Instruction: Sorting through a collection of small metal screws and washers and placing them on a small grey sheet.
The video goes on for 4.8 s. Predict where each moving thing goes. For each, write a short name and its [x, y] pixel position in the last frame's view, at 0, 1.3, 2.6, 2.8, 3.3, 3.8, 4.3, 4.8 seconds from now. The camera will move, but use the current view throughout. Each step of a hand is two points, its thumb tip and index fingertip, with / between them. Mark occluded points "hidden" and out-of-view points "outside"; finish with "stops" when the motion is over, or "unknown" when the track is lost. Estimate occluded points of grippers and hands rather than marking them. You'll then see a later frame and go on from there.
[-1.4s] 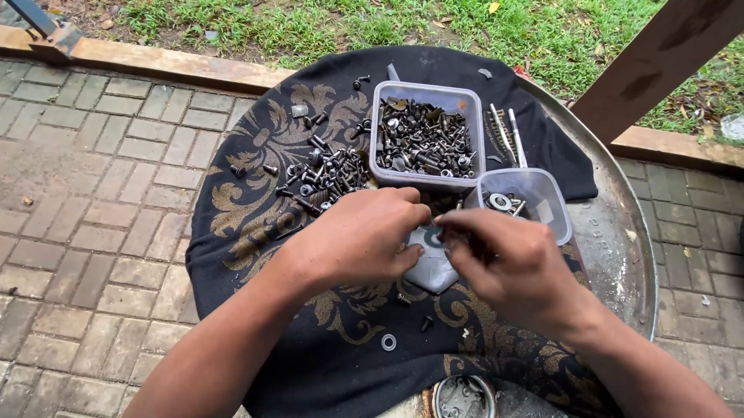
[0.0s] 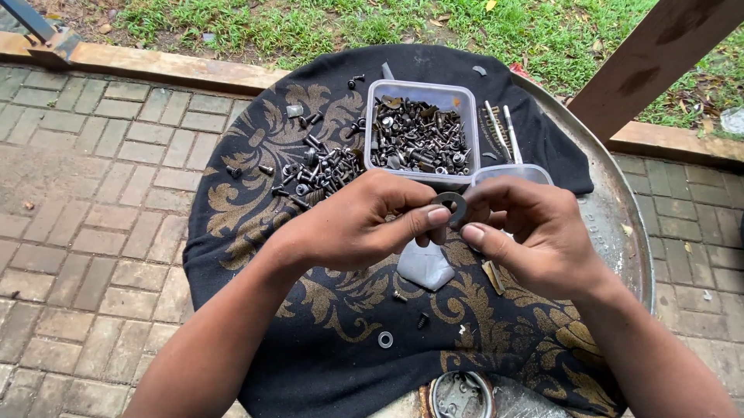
large flat metal washer: [449, 209] [440, 212] [508, 231] stops
medium silver metal washer: hidden hidden [382, 289] [391, 285] [420, 265] [416, 264] [418, 244] [422, 243]
left hand: [445, 219]/[436, 244] [432, 219]/[429, 220] [377, 278]/[383, 289] [385, 272]/[382, 284] [412, 254]/[407, 249] [399, 263]/[397, 250] [399, 263]/[403, 243] [396, 260]/[402, 243]
right hand: [467, 233]/[462, 209] [451, 224]/[449, 223] [498, 200]/[488, 185] [493, 199]/[488, 183] [483, 194]/[485, 179] [454, 295]/[420, 269] [457, 291]/[422, 247] [455, 291]/[423, 245]

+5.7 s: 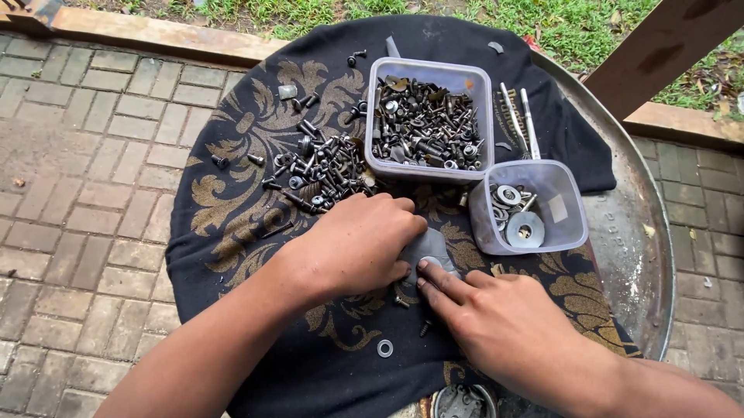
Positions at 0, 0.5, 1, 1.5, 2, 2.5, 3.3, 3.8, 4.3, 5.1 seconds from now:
medium silver metal washer: [429, 267] [427, 266] [429, 269] [427, 251] [426, 272] [429, 267] [427, 255] [428, 263] [428, 263] [427, 270]
right hand: [459, 322]/[423, 279] [464, 323]/[427, 276] [466, 323]/[428, 272] [451, 307]/[423, 259] [455, 321]/[426, 273] [460, 323]/[428, 270] [449, 308]/[424, 258] [448, 312]/[425, 265] [446, 308]/[423, 263] [458, 306]/[430, 278]

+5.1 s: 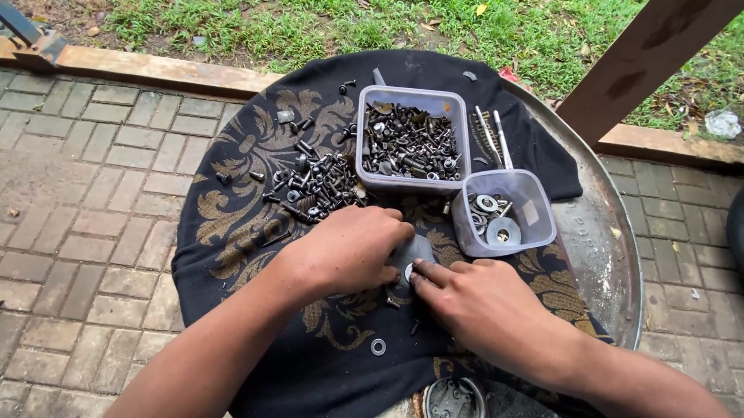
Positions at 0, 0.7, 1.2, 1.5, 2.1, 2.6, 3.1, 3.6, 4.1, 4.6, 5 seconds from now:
medium silver metal washer: [414, 273] [418, 267] [416, 272] [417, 262] [415, 259] [415, 257] [415, 265] [417, 263] stops
right hand: [444, 305]/[417, 280] [429, 295]/[417, 269] [428, 297]/[425, 292] [430, 287]/[418, 268] [434, 290]/[423, 281] [434, 289]/[419, 269] [430, 296]/[420, 272] [430, 297]/[420, 274] [434, 294]/[419, 271] [428, 290]/[420, 269] [428, 290]/[419, 268]

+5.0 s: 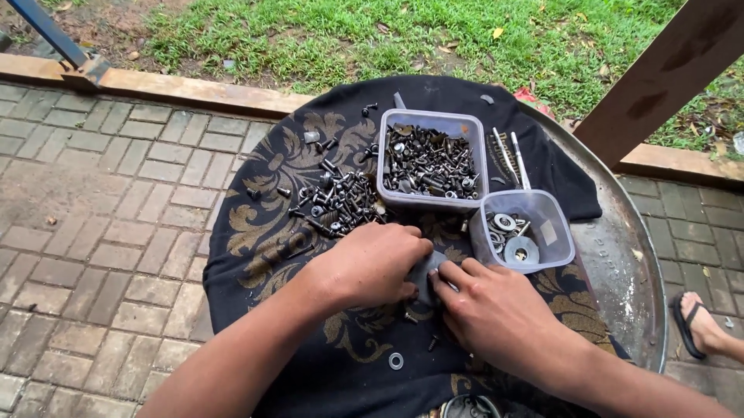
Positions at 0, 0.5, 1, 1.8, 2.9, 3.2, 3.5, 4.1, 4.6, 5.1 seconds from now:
medium silver metal washer: [435, 274] [439, 278] [434, 274] [443, 290] [441, 284] [440, 285] [435, 283] [438, 273] [436, 272] [437, 283]
left hand: [410, 288]/[412, 265] [409, 285]/[412, 265] [410, 287]/[412, 266] [412, 292]/[428, 259] [415, 298]/[418, 259] [412, 292]/[413, 257] [411, 291]/[411, 260] [411, 291]/[413, 262] stops
right hand: [444, 305]/[436, 283] [446, 310]/[443, 290] [447, 306]/[433, 278] [446, 318]/[447, 305] [451, 317]/[449, 302] [458, 311]/[444, 295] [452, 308]/[441, 299] [456, 315]/[443, 296] [461, 317]/[444, 298] [464, 324]/[440, 300]

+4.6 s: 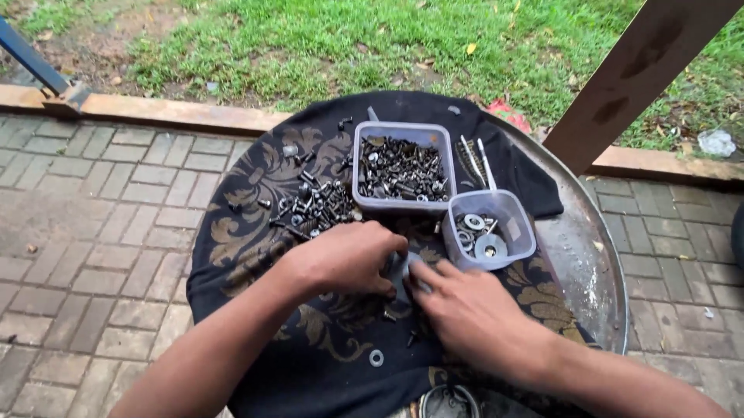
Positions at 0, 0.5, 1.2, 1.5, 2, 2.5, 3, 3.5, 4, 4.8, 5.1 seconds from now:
right hand: [437, 312]/[420, 295] [440, 318]/[417, 297] [442, 323]/[426, 305] [435, 301]/[417, 286] [437, 307]/[409, 280] [439, 302]/[409, 273] [433, 312]/[409, 276] [420, 319]/[409, 281] [418, 316]/[403, 276] [426, 318]/[406, 275] [441, 309]/[406, 272]

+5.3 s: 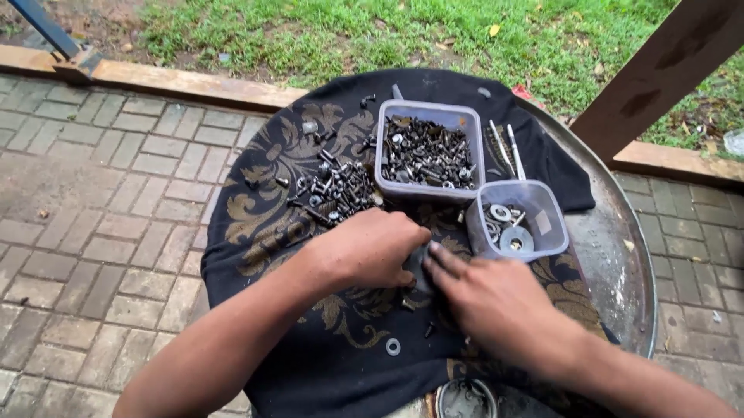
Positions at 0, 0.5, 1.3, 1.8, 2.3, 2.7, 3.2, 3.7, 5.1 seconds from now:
medium silver metal washer: [429, 252] [429, 255] [430, 271] [432, 265] [431, 270] [431, 267] [434, 265] stops
right hand: [462, 292]/[423, 254] [462, 297]/[428, 256] [448, 311]/[427, 270] [444, 304]/[430, 266] [444, 305]/[430, 268] [438, 299]/[439, 278] [437, 301]/[425, 268] [436, 307]/[434, 262] [434, 307]/[430, 264]

